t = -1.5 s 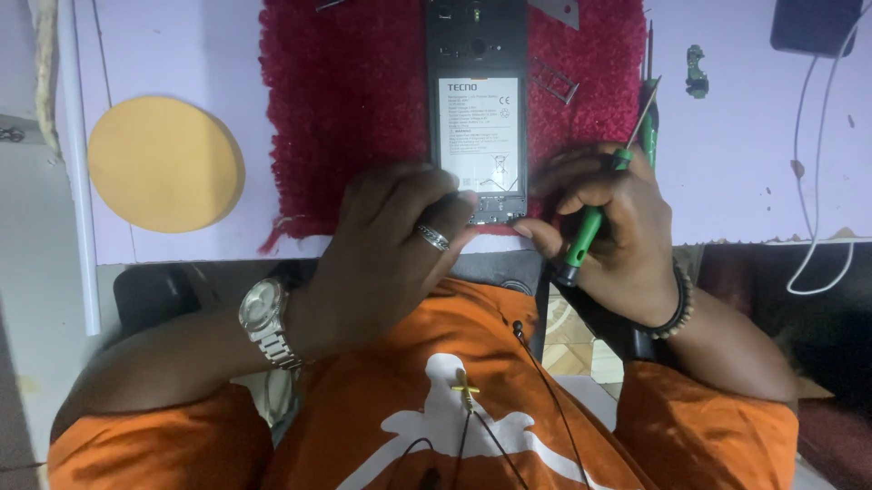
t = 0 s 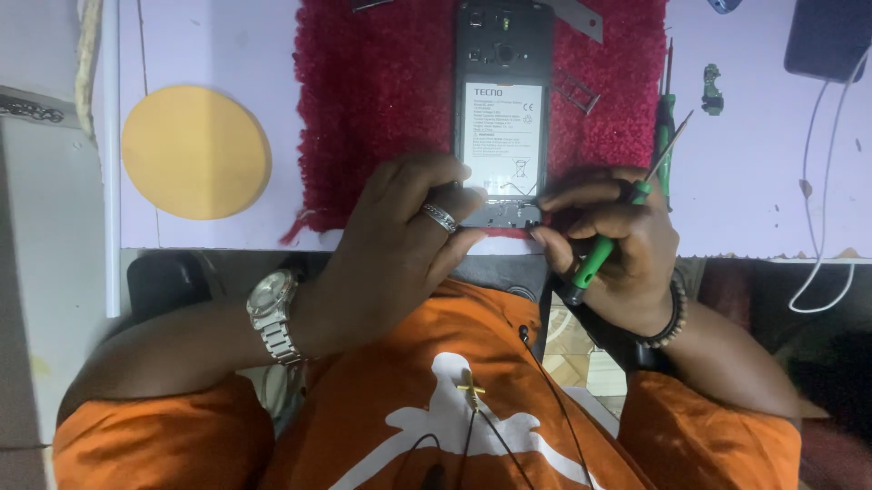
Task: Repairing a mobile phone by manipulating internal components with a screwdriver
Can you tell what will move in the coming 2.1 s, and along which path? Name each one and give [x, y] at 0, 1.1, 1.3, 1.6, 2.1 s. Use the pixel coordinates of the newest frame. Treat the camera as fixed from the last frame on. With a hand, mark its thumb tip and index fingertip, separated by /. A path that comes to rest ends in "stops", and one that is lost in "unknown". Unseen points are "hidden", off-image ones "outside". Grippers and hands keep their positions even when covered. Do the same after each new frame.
green-handled precision screwdriver: [621, 218] [593, 269] [591, 268] [596, 264] [600, 264]
left hand: [483, 235]/[472, 199] [482, 230]/[492, 214] [493, 234]/[494, 211] [501, 259]/[493, 212] [472, 222]/[450, 234]
right hand: [534, 232]/[573, 234] [521, 252]/[552, 262] [521, 255]/[547, 260] [524, 263]/[540, 253] [540, 267]/[554, 256]

